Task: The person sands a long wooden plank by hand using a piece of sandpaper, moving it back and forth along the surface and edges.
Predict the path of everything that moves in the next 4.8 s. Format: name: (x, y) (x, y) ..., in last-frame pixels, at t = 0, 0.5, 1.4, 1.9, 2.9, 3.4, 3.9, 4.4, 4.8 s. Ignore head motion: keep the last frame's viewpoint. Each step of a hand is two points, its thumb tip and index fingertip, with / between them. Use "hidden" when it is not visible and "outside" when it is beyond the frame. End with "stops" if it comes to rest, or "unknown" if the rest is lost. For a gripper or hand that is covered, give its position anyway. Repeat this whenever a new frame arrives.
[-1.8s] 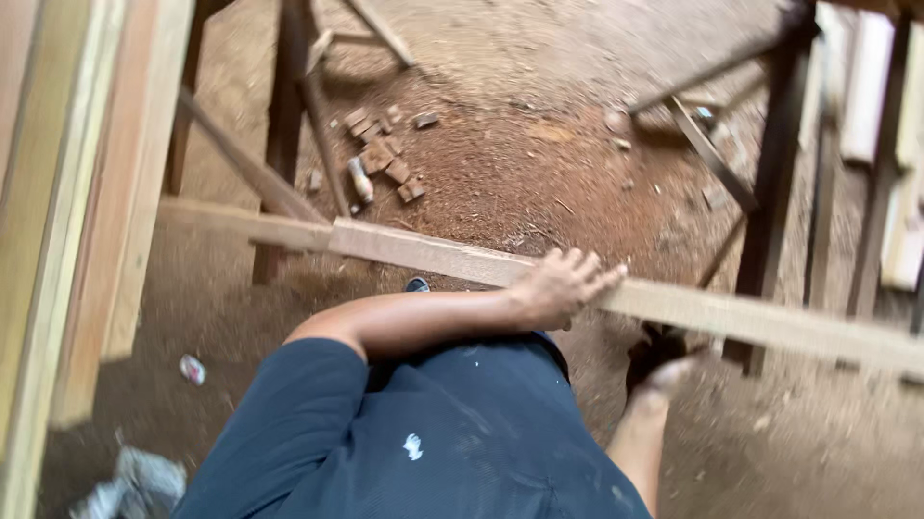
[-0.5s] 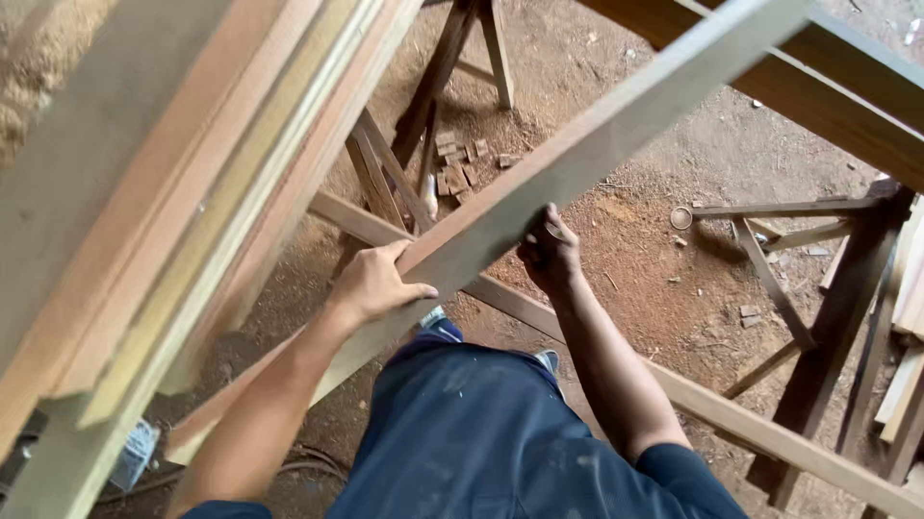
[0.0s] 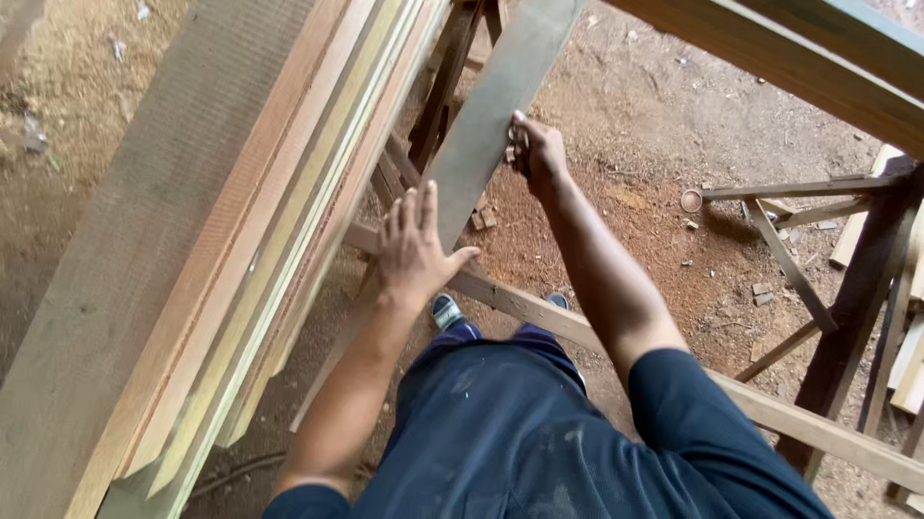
smooth grey-brown wooden plank: (474, 141) (453, 107) (412, 124) (393, 74) stops
folded piece of sandpaper: (515, 146) (494, 103) (605, 313) (582, 417) outside outside outside outside outside
left hand: (473, 253)/(426, 184) (448, 202)/(435, 166) (450, 280)/(420, 235) (517, 343)/(515, 317) (737, 467)/(790, 446) outside/(762, 515) outside outside outside
right hand: (519, 120)/(510, 133) (497, 75)/(488, 98) (623, 275)/(586, 266) (594, 407)/(586, 411) outside outside outside outside outside

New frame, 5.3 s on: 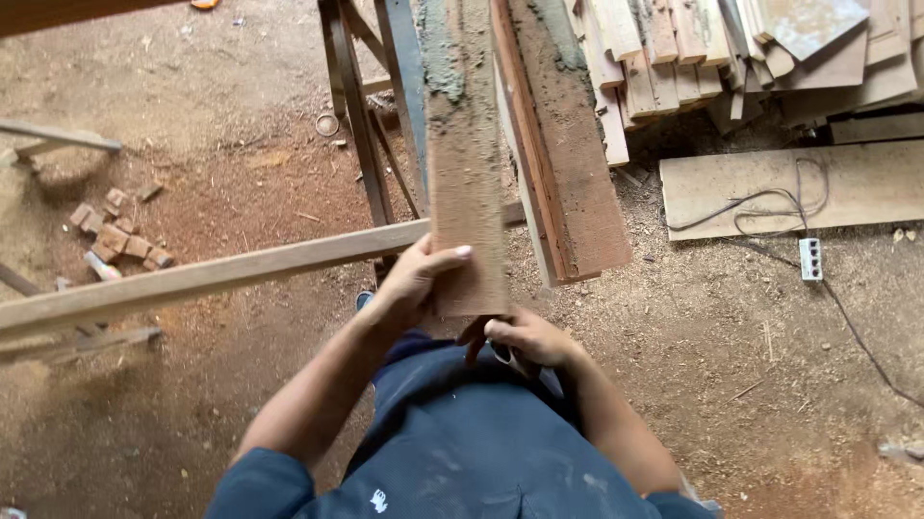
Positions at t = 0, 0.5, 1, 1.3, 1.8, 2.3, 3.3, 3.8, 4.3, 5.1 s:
wooden plank with grey cement crust: (462, 87) (347, 63) outside outside (275, 21) (274, 153) (68, 249) (48, 254) (42, 239) (132, 254)
folded piece of sandpaper: (494, 343) (440, 206) (401, 100) (395, 99) (343, 118) (317, 184) (230, 311) (238, 304) (215, 282) (264, 297)
left hand: (462, 246)/(465, 235) (328, 213)/(316, 211) (309, 193)/(304, 190) (295, 207)/(280, 205) (204, 285)/(176, 243) (106, 406)/(90, 387) (6, 322)/outside (36, 275)/(27, 247) (6, 278)/outside (32, 330)/outside
right hand: (498, 325)/(477, 328) (430, 150)/(414, 176) (391, 40)/(392, 64) (377, 45)/(379, 71) (348, 39)/(341, 58) (293, 134)/(306, 139) (239, 262)/(234, 283) (235, 254)/(239, 273) (210, 232)/(218, 249) (261, 245)/(278, 266)

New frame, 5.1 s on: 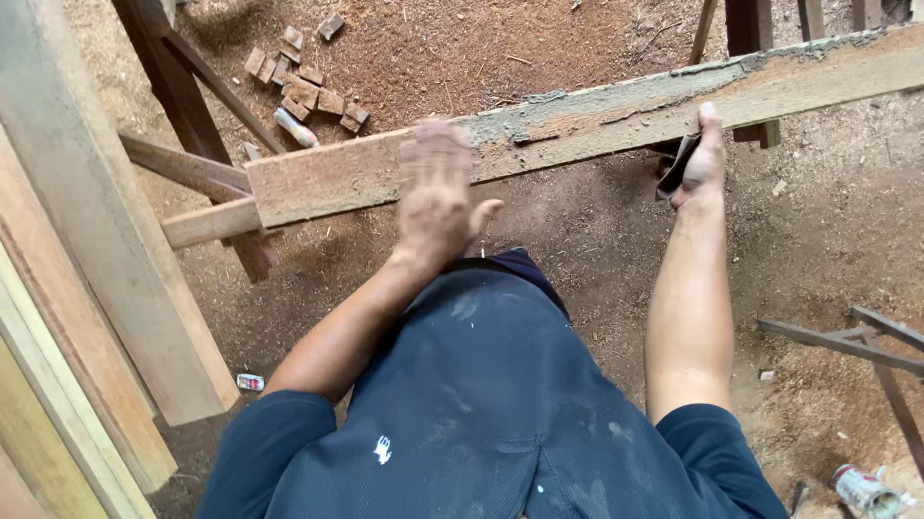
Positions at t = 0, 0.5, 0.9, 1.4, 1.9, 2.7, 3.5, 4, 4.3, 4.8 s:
wooden plank with grey cement crust: (621, 118) (637, 123) (632, 122) (636, 123) (640, 131) (627, 127) (648, 132) (657, 151) (651, 153) (663, 146)
folded piece of sandpaper: (674, 167) (674, 174) (673, 172) (674, 174) (665, 182) (656, 188) (665, 196) (698, 214) (704, 211) (725, 200)
left hand: (503, 213)/(467, 145) (524, 264)/(542, 221) (472, 140)/(464, 117) (500, 132)/(483, 121) (544, 87)/(514, 82) (621, 93)/(592, 94) (685, 91)/(644, 102) (701, 127)/(662, 110) (687, 127)/(653, 128) (690, 98)/(651, 110)
right hand: (712, 100)/(677, 126) (720, 111)/(681, 141) (720, 116)/(684, 154) (726, 116)/(698, 158) (711, 125)/(678, 167) (686, 131)/(656, 175) (686, 141)/(660, 184) (761, 173)/(703, 197) (765, 169)/(720, 189) (760, 144)/(719, 185)

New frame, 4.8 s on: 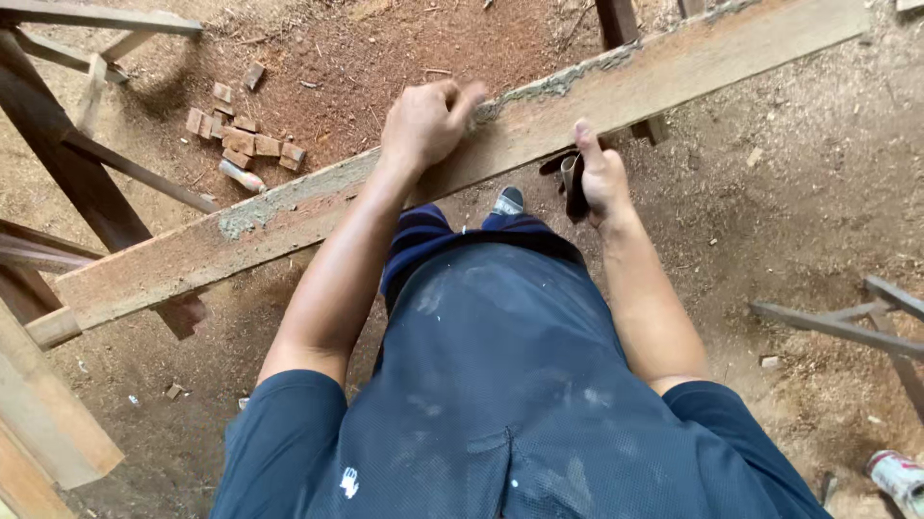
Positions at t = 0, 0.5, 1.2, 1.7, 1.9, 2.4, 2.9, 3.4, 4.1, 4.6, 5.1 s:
left hand: (484, 93)/(464, 111) (488, 112)/(478, 94) (487, 118)/(474, 102) (501, 95)/(490, 94) (486, 73)/(479, 93) (512, 75)/(503, 85) (519, 67)/(512, 78) (531, 60)/(517, 84) (580, 40)/(561, 61) (601, 30)/(588, 48) (612, 32)/(594, 58)
right hand: (581, 121)/(565, 169) (571, 124)/(573, 179) (566, 126)/(564, 174) (566, 131)/(563, 178) (567, 132)/(565, 176) (562, 133)/(560, 177) (568, 127)/(566, 171) (568, 129)/(569, 174) stops

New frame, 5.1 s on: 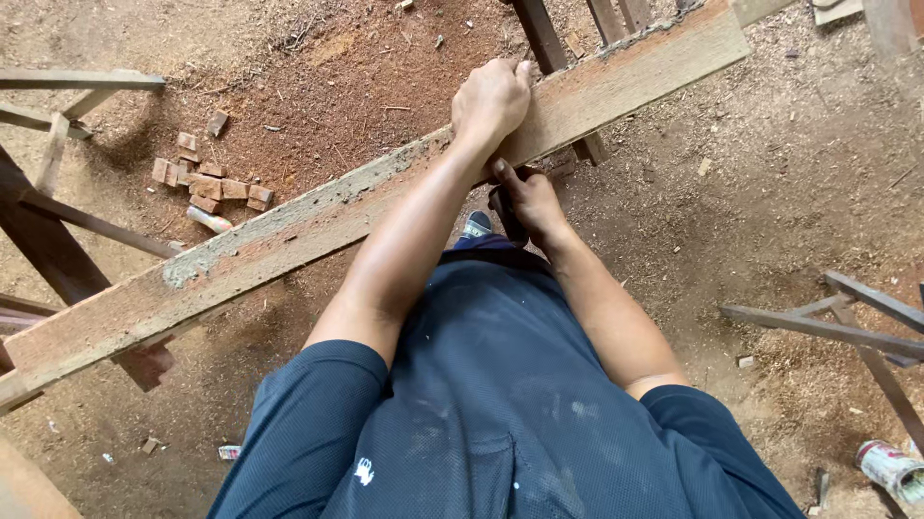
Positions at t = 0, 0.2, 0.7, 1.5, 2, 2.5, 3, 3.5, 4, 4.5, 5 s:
wooden plank with grey cement crust: (416, 179) (411, 180) (383, 185) (333, 217) (310, 204) (336, 190) (339, 200) (325, 176) (320, 181) (327, 181) (330, 181)
folded piece of sandpaper: (508, 211) (509, 214) (499, 208) (610, 117) (602, 48) (513, 81) (409, 116) (494, 47) outside outside (624, 29)
left hand: (531, 66)/(520, 89) (551, 83)/(551, 80) (476, 116)/(454, 117) (450, 226)/(423, 145) (448, 189)/(406, 118) (479, 138)/(449, 78) (417, 198)/(359, 112) (441, 182)/(404, 81) (441, 189)/(409, 87) stops
right hand: (497, 160)/(495, 200) (498, 164)/(496, 204) (492, 162)/(495, 206) (603, 122)/(620, 102) (606, 64)/(610, 64) (585, 51)/(580, 52) (460, 78)/(451, 82) (498, 53)/(499, 63) (591, 12)/(589, 12) outside (604, 45)/(590, 59)

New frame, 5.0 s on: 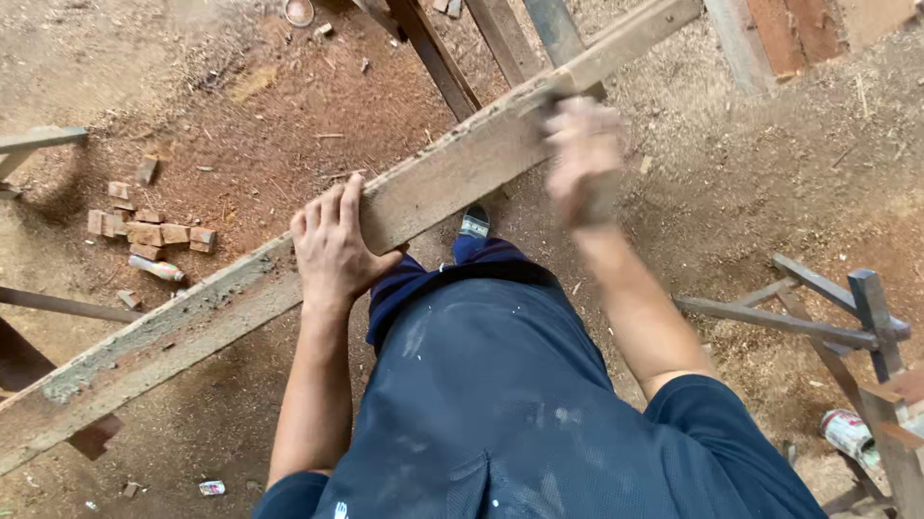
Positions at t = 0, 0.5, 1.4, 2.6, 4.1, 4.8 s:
folded piece of sandpaper: (549, 112) (519, 125) (441, 172) (486, 160) (554, 134) (432, 179)
left hand: (404, 260)/(352, 173) (416, 244)/(383, 160) (427, 238)/(376, 157) (422, 251)/(380, 172) (424, 251)/(384, 167) (418, 240)/(374, 158)
right hand: (532, 130)/(522, 139) (504, 143)/(532, 114) (403, 237)/(399, 162) (465, 175)/(494, 124) (478, 196)/(523, 100) (404, 258)/(409, 166)

